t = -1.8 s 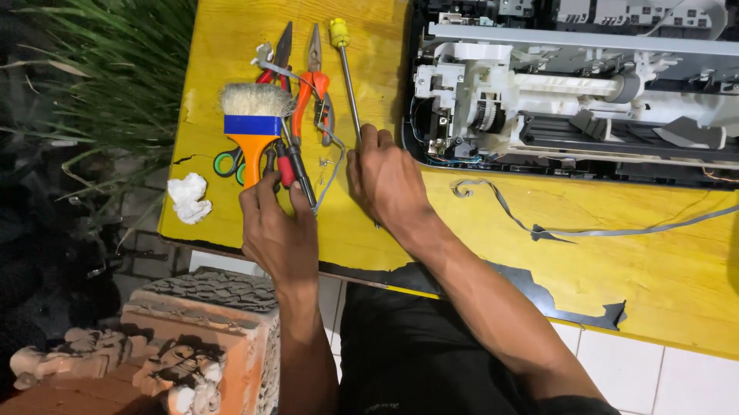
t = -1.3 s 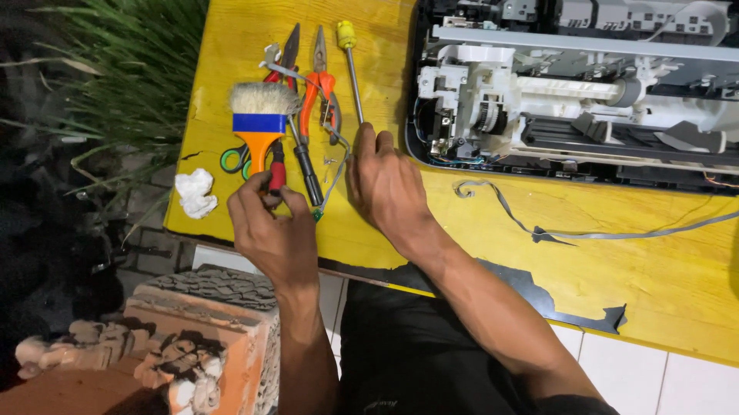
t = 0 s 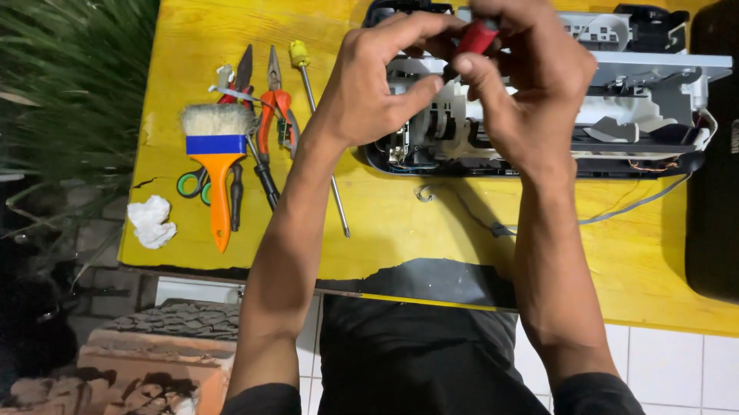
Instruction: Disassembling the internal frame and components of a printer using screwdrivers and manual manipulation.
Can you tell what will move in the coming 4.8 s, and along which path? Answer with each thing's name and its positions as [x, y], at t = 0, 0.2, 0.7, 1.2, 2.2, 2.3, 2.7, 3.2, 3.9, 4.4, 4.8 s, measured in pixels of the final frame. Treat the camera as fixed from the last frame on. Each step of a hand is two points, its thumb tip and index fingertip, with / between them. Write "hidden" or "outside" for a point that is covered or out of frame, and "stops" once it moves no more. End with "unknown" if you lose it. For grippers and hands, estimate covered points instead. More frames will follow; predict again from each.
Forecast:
small red-handled screwdriver: [471, 44] [457, 52] [438, 64] [434, 69] [423, 70] [425, 70] [430, 67] [432, 76] [420, 83] [429, 77] [425, 79]
left hand: [438, 80]/[459, 23] [432, 76]/[445, 33] [421, 89]/[431, 38] [425, 86]/[431, 40] [420, 86]/[438, 48] [423, 86]/[436, 44] [428, 84]/[438, 29] [416, 87]/[428, 63] [425, 92]/[433, 58] [407, 98]/[429, 61] [413, 96]/[425, 70]
right hand: [458, 45]/[478, 18] [445, 57]/[456, 24] [427, 66]/[450, 46] [428, 70]/[443, 56] [419, 64]/[446, 69] [419, 64]/[446, 68] [418, 64]/[442, 71] [409, 82]/[426, 53] [406, 74]/[420, 82] [409, 82]/[441, 64] [410, 80]/[443, 77]

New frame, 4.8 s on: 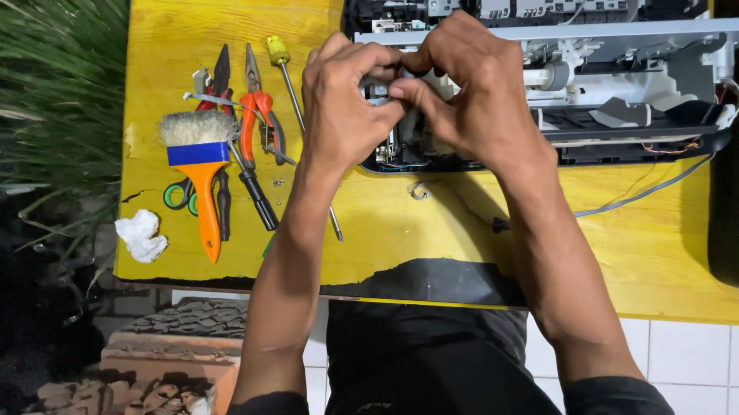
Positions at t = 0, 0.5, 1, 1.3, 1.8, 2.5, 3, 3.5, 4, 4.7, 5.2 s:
left hand: [394, 93]/[404, 64] [412, 93]/[410, 18] [380, 99]/[410, 54] [409, 87]/[404, 63] [409, 86]/[415, 51] [413, 91]/[396, 71] [422, 99]/[417, 56] [415, 95]/[406, 69] [412, 99]/[406, 71] [412, 103]/[407, 73] [409, 107]/[406, 73]
right hand: [383, 80]/[420, 73] [398, 68]/[393, 66] [377, 93]/[409, 59] [387, 77]/[413, 67] [391, 71]/[415, 71] [409, 74]/[405, 78] [399, 86]/[415, 72] [390, 92]/[406, 78] [389, 95]/[405, 76] stops

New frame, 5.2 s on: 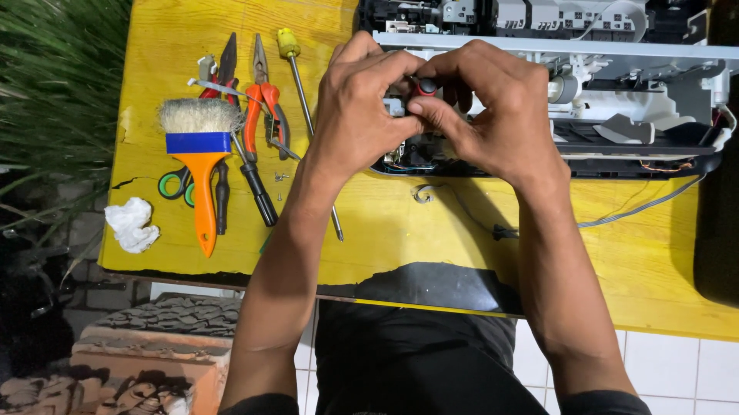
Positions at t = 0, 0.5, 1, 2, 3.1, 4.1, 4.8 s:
small red-handled screwdriver: [423, 89] [422, 87] [418, 89] [414, 103] [382, 111] [308, 117] [308, 117]
long yellow-handled screwdriver: [311, 124] [311, 124] [311, 124] [311, 124] [311, 124] [311, 124] [308, 109]
left hand: [423, 109]/[424, 75] [419, 103]/[423, 74] [435, 124]/[430, 71] [430, 123]/[424, 71] [323, 58]/[317, 67] [300, 94]/[275, 67] [301, 102]/[278, 69]
right hand: [406, 97]/[425, 79] [406, 95]/[426, 75] [398, 97]/[430, 86] [404, 117]/[417, 94] [391, 126]/[412, 123] [329, 183]/[328, 163] [337, 187]/[337, 168]

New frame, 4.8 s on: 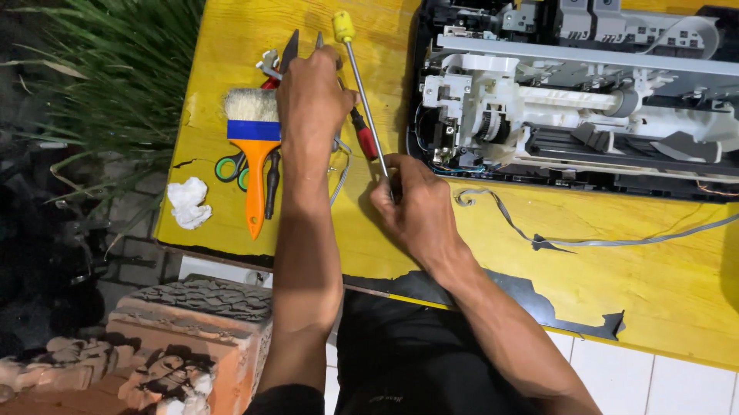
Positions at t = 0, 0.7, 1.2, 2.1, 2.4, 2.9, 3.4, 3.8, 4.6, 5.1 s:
long yellow-handled screwdriver: [366, 106] [493, 52] [533, 40] [534, 42] [538, 42] [541, 43] [542, 44] [530, 41] [529, 42] [512, 49]
left hand: [355, 99]/[337, 67] [485, 102]/[486, 36] [512, 87]/[501, 70] [513, 96]/[501, 72] [514, 95]/[501, 74] [516, 95]/[504, 74] [516, 96]/[504, 72] [514, 96]/[501, 74] stops
right hand: [386, 182]/[386, 165] [479, 102]/[493, 86] [487, 99]/[498, 92] [488, 115]/[505, 125] [489, 116]/[503, 121] [489, 118]/[510, 129] [490, 113]/[498, 103] [489, 116]/[498, 109] [485, 117]/[494, 115] [471, 119]/[486, 114]

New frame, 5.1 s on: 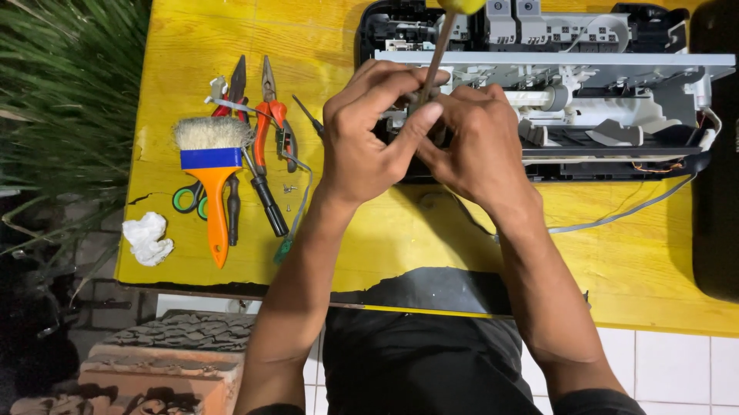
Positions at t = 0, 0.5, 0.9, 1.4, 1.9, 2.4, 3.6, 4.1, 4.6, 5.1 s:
long yellow-handled screwdriver: [436, 60] [462, 51] [460, 55] [460, 54] [440, 67] [443, 91] [445, 61] [433, 32] [457, 33] [440, 48]
left hand: [437, 105]/[430, 84] [441, 108]/[435, 102] [424, 124]/[396, 120] [425, 117]/[421, 118] [416, 125]/[406, 148] [400, 128]/[414, 145] [407, 130]/[425, 114] [384, 128]/[402, 108] [415, 112]/[411, 108] [406, 119]/[422, 62]
right hand: [417, 127]/[430, 120] [434, 91]/[455, 21] [448, 71]/[448, 65] [456, 64]/[432, 59] [439, 75]/[410, 88] [444, 92]/[416, 126] [460, 63]/[408, 76] [449, 20]/[401, 20] [460, 53]/[421, 57] [454, 75]/[412, 85]

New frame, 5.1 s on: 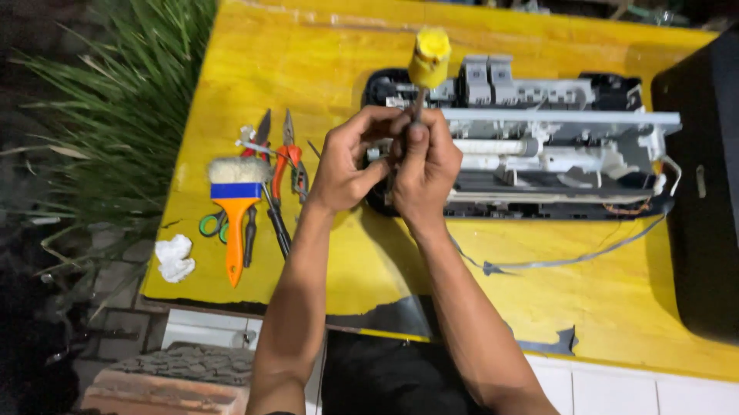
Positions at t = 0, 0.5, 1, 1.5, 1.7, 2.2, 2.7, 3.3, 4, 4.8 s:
long yellow-handled screwdriver: [418, 106] [426, 107] [422, 103] [446, 107] [440, 105] [433, 110] [431, 96] [434, 100] [425, 115] [433, 114]
left hand: [395, 159]/[406, 116] [419, 84]/[488, 41] [451, 96]/[452, 55] [454, 98]/[487, 44] [462, 96]/[469, 53] [447, 79]/[491, 46] [486, 88]/[423, 42] [460, 86]/[454, 37] [422, 120]/[431, 108] [443, 135]/[411, 104]
right hand: [426, 126]/[397, 133] [425, 129]/[409, 155] [421, 132]/[415, 156] [425, 138]/[428, 115] [426, 138]/[417, 137] [426, 137]/[412, 151] [409, 138]/[427, 145] [425, 144]/[419, 153] [405, 144]/[415, 149] [417, 148]/[420, 146]

